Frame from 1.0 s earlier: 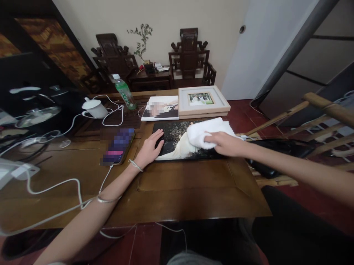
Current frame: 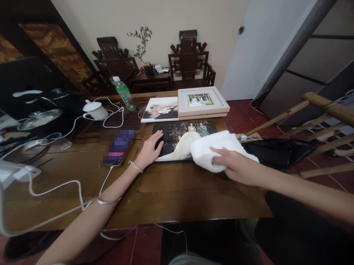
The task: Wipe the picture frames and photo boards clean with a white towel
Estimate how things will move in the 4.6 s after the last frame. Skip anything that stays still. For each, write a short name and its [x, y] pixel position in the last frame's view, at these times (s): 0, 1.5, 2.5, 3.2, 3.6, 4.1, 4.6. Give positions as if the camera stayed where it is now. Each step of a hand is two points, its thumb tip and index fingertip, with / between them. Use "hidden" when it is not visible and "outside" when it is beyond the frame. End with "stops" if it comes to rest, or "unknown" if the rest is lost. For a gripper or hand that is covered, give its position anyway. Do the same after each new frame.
white towel: [217, 151] [197, 123] [190, 140] [189, 150] [186, 143] [177, 130] [183, 146]
left hand: [164, 141]/[165, 134] [164, 141]/[166, 134] [165, 141]/[166, 134] [163, 141]/[164, 133] [162, 141]/[164, 133] [155, 133]/[158, 126] [161, 136]/[164, 131]
right hand: [231, 167]/[215, 170] [199, 135]/[188, 135] [193, 153]/[178, 152] [192, 170]/[175, 166] [188, 157]/[173, 156] [177, 145]/[163, 143] [194, 157]/[183, 164]

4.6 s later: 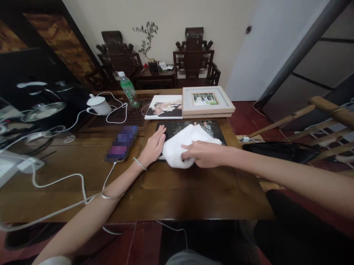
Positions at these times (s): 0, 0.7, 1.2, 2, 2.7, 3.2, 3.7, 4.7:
white towel: [187, 145] [171, 121] [201, 122] [219, 146] [215, 127] [218, 149] [214, 123] [205, 123]
right hand: [197, 157]/[186, 163] [166, 128]/[158, 128] [199, 125]/[191, 128] [231, 159]/[219, 164] [222, 140]/[210, 140] [229, 167]/[213, 168] [218, 134]/[206, 133] [205, 132]/[195, 133]

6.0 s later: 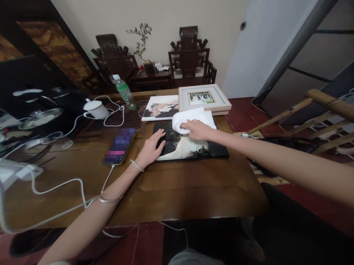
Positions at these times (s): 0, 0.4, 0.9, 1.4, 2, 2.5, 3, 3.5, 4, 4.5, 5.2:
white towel: [192, 121] [198, 144] [193, 129] [192, 134] [197, 140] [175, 137] [200, 142] [174, 122] [203, 120] [215, 153] [208, 122]
left hand: [166, 141]/[167, 134] [166, 141]/[167, 134] [166, 141]/[167, 134] [166, 141]/[167, 134] [166, 141]/[168, 134] [153, 132]/[157, 122] [167, 139]/[168, 133] stops
right hand: [193, 132]/[181, 130] [204, 163]/[187, 162] [194, 141]/[181, 140] [194, 151]/[179, 147] [206, 155]/[191, 156] [177, 154]/[162, 156] [210, 155]/[196, 160] [165, 129]/[157, 126] [201, 124]/[193, 126] [226, 177]/[208, 177] [213, 134]/[201, 135]

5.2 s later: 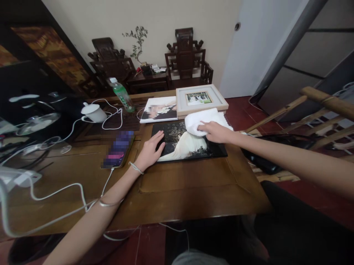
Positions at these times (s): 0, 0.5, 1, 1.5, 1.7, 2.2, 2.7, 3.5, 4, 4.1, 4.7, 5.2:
white towel: [206, 122] [215, 149] [203, 121] [215, 151] [211, 145] [197, 124] [204, 153] [195, 128] [194, 145] [191, 137] [188, 129] [192, 150]
right hand: [211, 134]/[200, 135] [227, 169]/[209, 173] [207, 132]/[195, 132] [223, 175]/[205, 173] [220, 164]/[202, 165] [199, 137]/[184, 135] [211, 177]/[194, 175] [195, 141]/[182, 139] [198, 161]/[181, 161] [193, 150]/[178, 149] [186, 140]/[173, 139] [194, 167]/[179, 167]

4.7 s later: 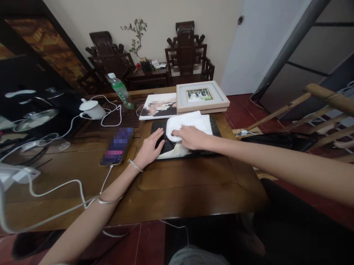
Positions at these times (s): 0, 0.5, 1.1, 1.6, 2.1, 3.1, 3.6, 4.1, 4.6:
white towel: [188, 126] [193, 147] [182, 120] [191, 152] [179, 123] [190, 122] [179, 119] [220, 136] [207, 126]
left hand: [166, 140]/[167, 132] [164, 140]/[164, 129] [163, 140]/[164, 130] [163, 139]/[164, 130] [160, 135]/[161, 124] [165, 139]/[165, 132] stops
right hand: [186, 138]/[173, 136] [194, 164]/[179, 164] [180, 132]/[168, 130] [194, 173]/[177, 173] [176, 135]/[163, 133] [182, 132]/[173, 129] [167, 127]/[162, 126] [225, 152]/[209, 150] [217, 141]/[196, 140]

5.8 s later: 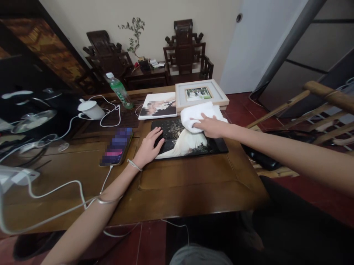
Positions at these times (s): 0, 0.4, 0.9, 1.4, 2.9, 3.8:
white towel: [201, 118] [212, 142] [202, 131] [198, 125] [196, 153] [189, 127]
right hand: [209, 128]/[190, 128] [224, 162]/[203, 160] [213, 146]/[191, 146] [204, 142]/[186, 139] [206, 179]/[183, 173] [193, 143]/[175, 139]

